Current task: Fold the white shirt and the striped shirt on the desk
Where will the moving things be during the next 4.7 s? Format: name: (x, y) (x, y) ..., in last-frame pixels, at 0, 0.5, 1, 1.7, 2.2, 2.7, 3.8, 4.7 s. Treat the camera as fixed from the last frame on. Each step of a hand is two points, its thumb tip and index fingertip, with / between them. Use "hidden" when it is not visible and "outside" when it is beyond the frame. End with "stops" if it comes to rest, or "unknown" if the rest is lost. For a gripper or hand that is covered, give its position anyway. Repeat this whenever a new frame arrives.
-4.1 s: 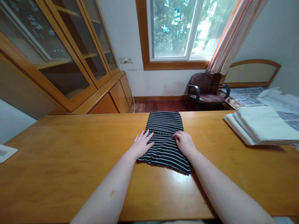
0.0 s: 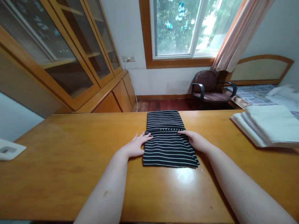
black shirt with white stripes: (167, 138) (167, 134) (169, 133) (167, 134) (165, 137) (163, 138) (166, 144) (166, 144)
left hand: (145, 151)/(153, 138) (149, 142)/(155, 136) (150, 135)/(151, 134) (149, 138)/(147, 129) (145, 130)/(144, 132) (142, 134)/(140, 131) (163, 150)/(160, 135) (148, 134)/(146, 128)
right hand: (189, 139)/(178, 133) (184, 144)/(178, 137) (187, 135)/(183, 133) (185, 131)/(185, 122) (180, 137)/(177, 127) (182, 135)/(179, 129) (164, 139)/(165, 129) (174, 135)/(179, 125)

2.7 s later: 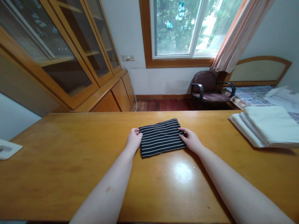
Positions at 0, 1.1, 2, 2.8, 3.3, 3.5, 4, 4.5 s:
black shirt with white stripes: (162, 138) (164, 144) (165, 144) (164, 144) (165, 147) (166, 147) stops
left hand: (141, 133)/(139, 130) (162, 150)/(159, 135) (147, 133)/(145, 128) (160, 139)/(156, 128) (163, 146)/(153, 131) (160, 143)/(149, 131) (167, 151)/(162, 137) (156, 147)/(152, 130)
right hand: (181, 135)/(178, 129) (163, 138)/(164, 128) (173, 135)/(178, 125) (167, 139)/(168, 126) (168, 141)/(173, 129) (171, 139)/(178, 128) (165, 150)/(164, 135) (171, 139)/(175, 134)

